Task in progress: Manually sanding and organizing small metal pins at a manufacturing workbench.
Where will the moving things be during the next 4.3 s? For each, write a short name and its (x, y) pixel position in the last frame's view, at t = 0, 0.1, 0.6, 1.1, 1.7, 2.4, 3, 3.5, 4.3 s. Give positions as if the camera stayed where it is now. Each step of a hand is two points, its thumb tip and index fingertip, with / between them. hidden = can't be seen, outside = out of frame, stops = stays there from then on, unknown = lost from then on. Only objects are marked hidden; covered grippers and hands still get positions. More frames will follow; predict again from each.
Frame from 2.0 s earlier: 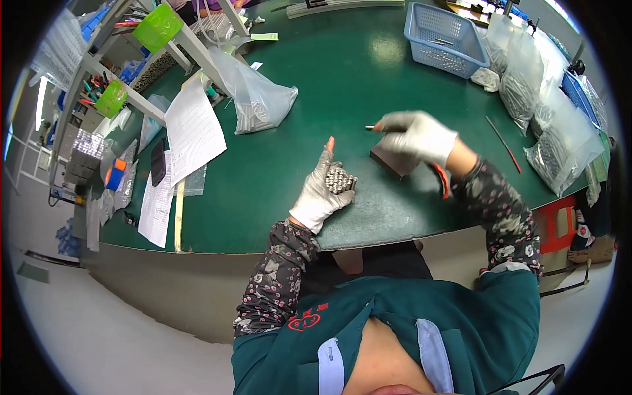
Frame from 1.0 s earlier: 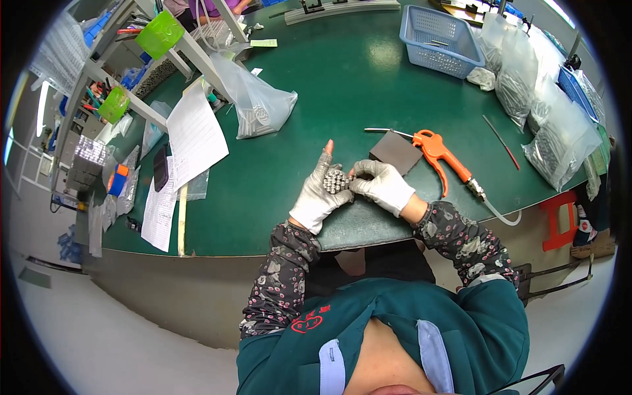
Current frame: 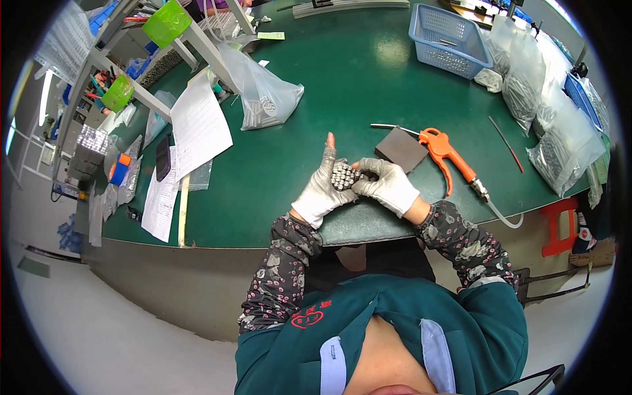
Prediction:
dark brown sanding block: (401, 149) (401, 149) (401, 149) (401, 149) (394, 150) (383, 144) (379, 139) (373, 141) (363, 173)
left hand: (359, 199)/(331, 136) (361, 197)/(331, 134) (360, 199)/(331, 138) (354, 197)/(337, 138) (355, 195)/(344, 147) (359, 189)/(351, 159) (363, 196)/(348, 152) (366, 197)/(345, 147) (356, 192)/(351, 145)
right hand: (354, 187)/(352, 169) (354, 187)/(352, 169) (353, 189)/(352, 170) (361, 188)/(356, 170) (391, 168)/(397, 130) (377, 158)/(376, 138) (377, 150)/(375, 132) (370, 154)/(371, 138) (364, 194)/(358, 170)

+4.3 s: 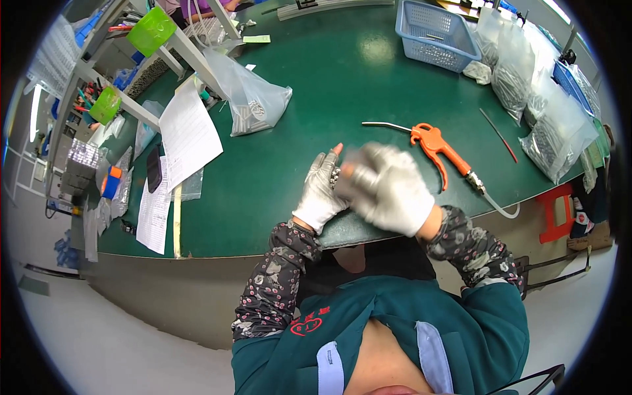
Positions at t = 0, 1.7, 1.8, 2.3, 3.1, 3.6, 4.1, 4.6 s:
bundle of small metal pins: (337, 178) (344, 183) (348, 184) (350, 182) (341, 189) (350, 184) (354, 182) (356, 186)
dark brown sanding block: (357, 174) (389, 158) stops
thin metal file with red handle: (499, 135) (499, 135) (499, 135) (499, 135) (495, 130) (464, 121) (398, 176) (381, 177)
left hand: (351, 193)/(343, 146) (354, 195)/(348, 155) (367, 203)/(355, 152) (371, 200)/(346, 143) (355, 203)/(344, 149) (363, 202)/(353, 151) (367, 198)/(359, 149) (368, 201)/(359, 149)
right hand: (360, 195)/(352, 171) (378, 177)/(378, 144) (364, 196)/(361, 172) (357, 194)/(354, 173) (499, 128)/(501, 125) (468, 140)/(467, 123) (420, 179)/(397, 165) (410, 174)/(382, 173)

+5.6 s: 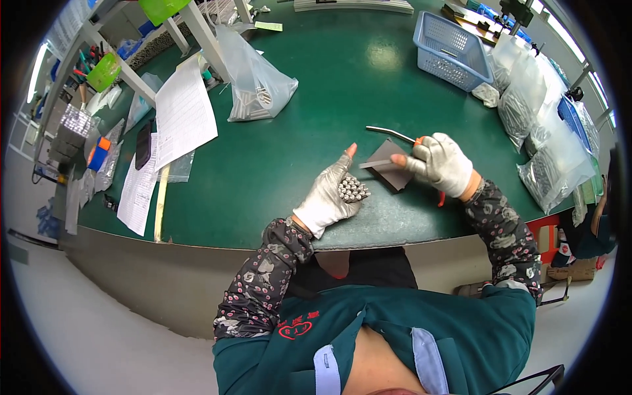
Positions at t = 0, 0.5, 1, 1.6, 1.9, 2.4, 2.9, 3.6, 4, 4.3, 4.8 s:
thin metal file with red handle: (399, 160) (399, 172) (381, 185) (386, 188) (390, 185) (389, 192) (408, 184) (398, 179) (391, 184) (397, 178) (391, 176)
right hand: (416, 162)/(392, 153) (416, 176)/(389, 164) (408, 190)/(378, 177) (413, 191)/(383, 181) (416, 187)/(388, 177) (415, 193)/(386, 185) (429, 187)/(402, 174) (420, 188)/(393, 172) (411, 194)/(388, 179) (419, 185)/(393, 170) (411, 185)/(385, 171)

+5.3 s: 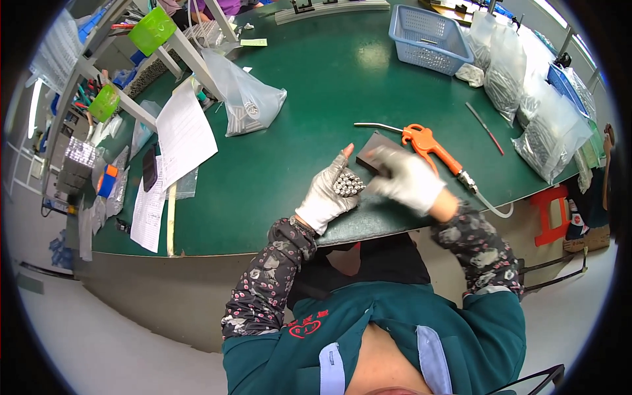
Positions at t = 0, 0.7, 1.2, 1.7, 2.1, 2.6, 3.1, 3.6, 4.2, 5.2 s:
bundle of small metal pins: (348, 185) (333, 189) (326, 183) (327, 183) stops
dark brown sanding block: (380, 153) (380, 153) (380, 153) (368, 155) (364, 152) (371, 138) (372, 145) (375, 176) (379, 155) (353, 136)
left hand: (360, 202)/(349, 147) (350, 205)/(335, 169) (325, 170)/(330, 164) (346, 200)/(327, 153) (346, 200)/(329, 155) (351, 194)/(322, 142) (346, 203)/(320, 146) (343, 202)/(322, 145) (346, 202)/(313, 144) (344, 196)/(319, 144)
right hand: (373, 185)/(372, 157) (335, 201)/(335, 178) (332, 195)/(339, 174) (357, 173)/(361, 149) (364, 174)/(366, 137) (367, 148)/(365, 125) (368, 161)/(368, 137) (376, 156)/(379, 152) (371, 179)/(367, 147) (356, 172)/(336, 153)

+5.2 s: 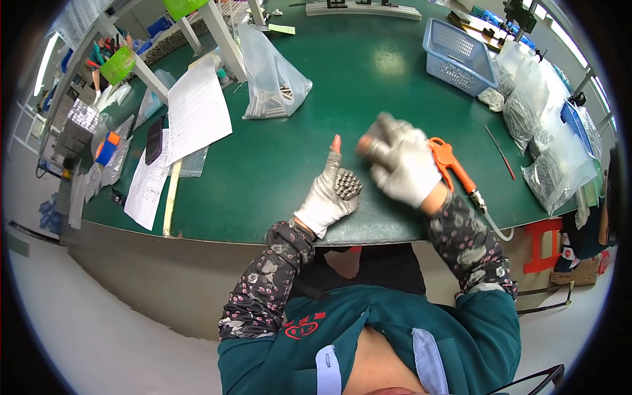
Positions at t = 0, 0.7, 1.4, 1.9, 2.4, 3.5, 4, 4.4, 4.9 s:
bundle of small metal pins: (347, 185) (346, 186) (358, 191) (357, 194) (352, 193) (342, 184) stops
dark brown sanding block: (381, 139) (387, 144) (400, 158) (400, 158) (400, 158) (363, 163) (375, 134) (385, 130) (395, 129)
left hand: (358, 198)/(339, 142) (358, 207)/(337, 143) (377, 211)/(350, 140) (365, 213)/(346, 166) (369, 215)/(357, 180) (359, 201)/(354, 166) (359, 201)/(357, 169) (358, 203)/(356, 171) (357, 200)/(353, 175)
right hand: (376, 176)/(360, 154) (382, 171)/(370, 148) (359, 211)/(358, 172) (356, 211)/(354, 179) (350, 210)/(352, 180) (367, 200)/(353, 163) (372, 168)/(360, 141) (376, 168)/(364, 142) (380, 164)/(371, 138)

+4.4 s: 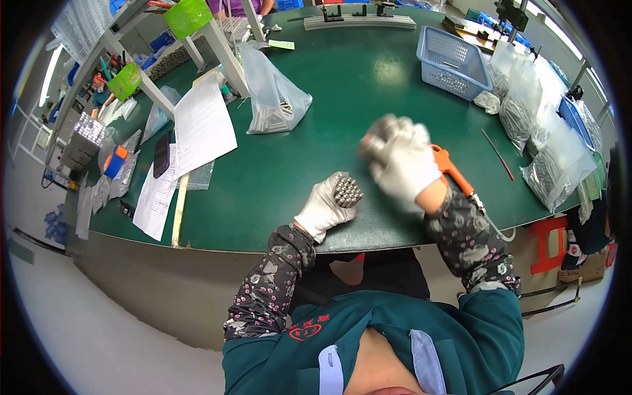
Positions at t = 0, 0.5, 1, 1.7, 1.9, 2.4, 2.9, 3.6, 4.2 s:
bundle of small metal pins: (347, 193) (347, 193) (343, 192) (346, 191) (346, 192) (341, 195) (337, 200) (330, 208) (339, 194)
dark brown sanding block: (382, 139) (392, 137) (386, 170) (389, 163) (391, 165) (399, 172) stops
crumpled white cloth: (487, 102) (487, 102) (487, 102) (487, 102) (487, 102) (487, 102) (487, 102) (486, 106) (377, 165)
left hand: (360, 210)/(357, 180) (359, 208)/(355, 184) (356, 210)/(350, 176) (356, 210)/(352, 176) (357, 211)/(352, 176) (359, 206)/(353, 184) (353, 208)/(351, 184) (344, 221)/(336, 195) (349, 207)/(349, 178)
right hand: (375, 176)/(363, 152) (379, 172)/(370, 147) (384, 188)/(380, 165) (383, 179)/(382, 157) (386, 178)/(387, 159) (328, 179)/(337, 170) (327, 169)/(333, 157) (487, 115)/(486, 109) (402, 171)/(397, 155)

